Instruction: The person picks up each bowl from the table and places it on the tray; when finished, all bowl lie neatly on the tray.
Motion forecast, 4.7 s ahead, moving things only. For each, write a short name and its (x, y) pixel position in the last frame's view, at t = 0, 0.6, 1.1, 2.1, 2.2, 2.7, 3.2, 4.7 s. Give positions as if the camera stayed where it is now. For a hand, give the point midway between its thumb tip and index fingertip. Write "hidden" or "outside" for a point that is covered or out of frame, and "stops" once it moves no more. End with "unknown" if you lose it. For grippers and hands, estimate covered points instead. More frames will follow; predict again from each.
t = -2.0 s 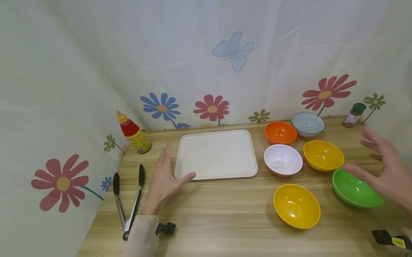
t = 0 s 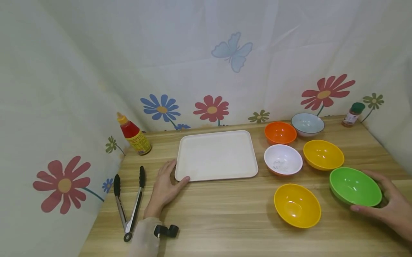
green plastic bowl: (355, 188) (358, 185) (343, 169) (284, 118) (276, 114) (247, 107) (231, 108) (194, 121)
right hand: (347, 184) (352, 183) (337, 166) (281, 117) (272, 114) (245, 107) (230, 108) (194, 122)

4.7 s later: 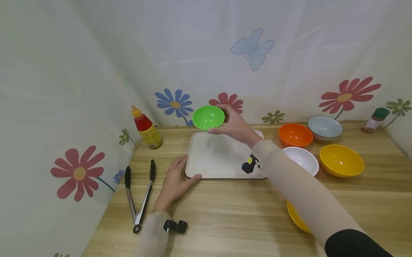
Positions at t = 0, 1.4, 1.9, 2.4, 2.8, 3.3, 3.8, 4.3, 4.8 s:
green plastic bowl: (209, 119) (201, 137) (199, 135) stops
right hand: (208, 119) (203, 137) (202, 136) (203, 133) (204, 133) (208, 123) (217, 105) (238, 86) (267, 82)

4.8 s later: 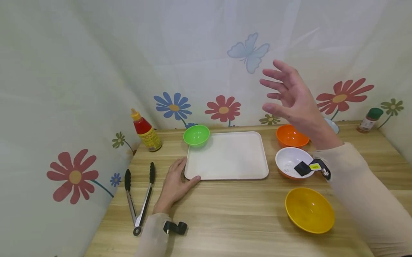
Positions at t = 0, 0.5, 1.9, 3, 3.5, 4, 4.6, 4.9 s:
yellow plastic bowl: (310, 211) (310, 211) (310, 211) (316, 213) (315, 210) (316, 207) (315, 178) (306, 158)
right hand: (262, 85) (303, 102) (319, 179) (303, 205) (304, 203) (305, 199) (305, 173) (298, 156)

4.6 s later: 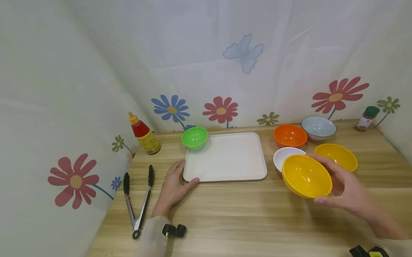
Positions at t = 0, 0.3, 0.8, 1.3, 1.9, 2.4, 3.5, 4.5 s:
yellow plastic bowl: (307, 176) (298, 156) (280, 134) (257, 120) (234, 113) (229, 119) (224, 134) (222, 135)
right hand: (303, 173) (295, 155) (277, 134) (255, 120) (232, 113) (226, 120) (223, 134) (223, 135)

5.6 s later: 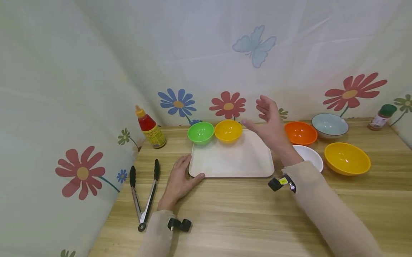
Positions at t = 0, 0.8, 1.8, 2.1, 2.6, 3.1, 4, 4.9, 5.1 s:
yellow plastic bowl: (347, 159) (347, 159) (347, 159) (347, 159) (348, 159) (348, 159) (351, 156) (338, 137) (327, 130)
right hand: (247, 109) (316, 106) (354, 141) (346, 147) (344, 153) (342, 155) (344, 154) (331, 135) (320, 128)

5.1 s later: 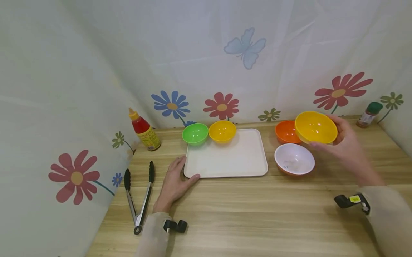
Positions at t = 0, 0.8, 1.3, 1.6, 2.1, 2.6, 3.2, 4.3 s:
yellow plastic bowl: (316, 128) (275, 116) (263, 115) (257, 117) (253, 121) (252, 126) (251, 130) (251, 129)
right hand: (311, 127) (273, 116) (260, 115) (254, 117) (250, 121) (250, 126) (248, 129) (256, 116)

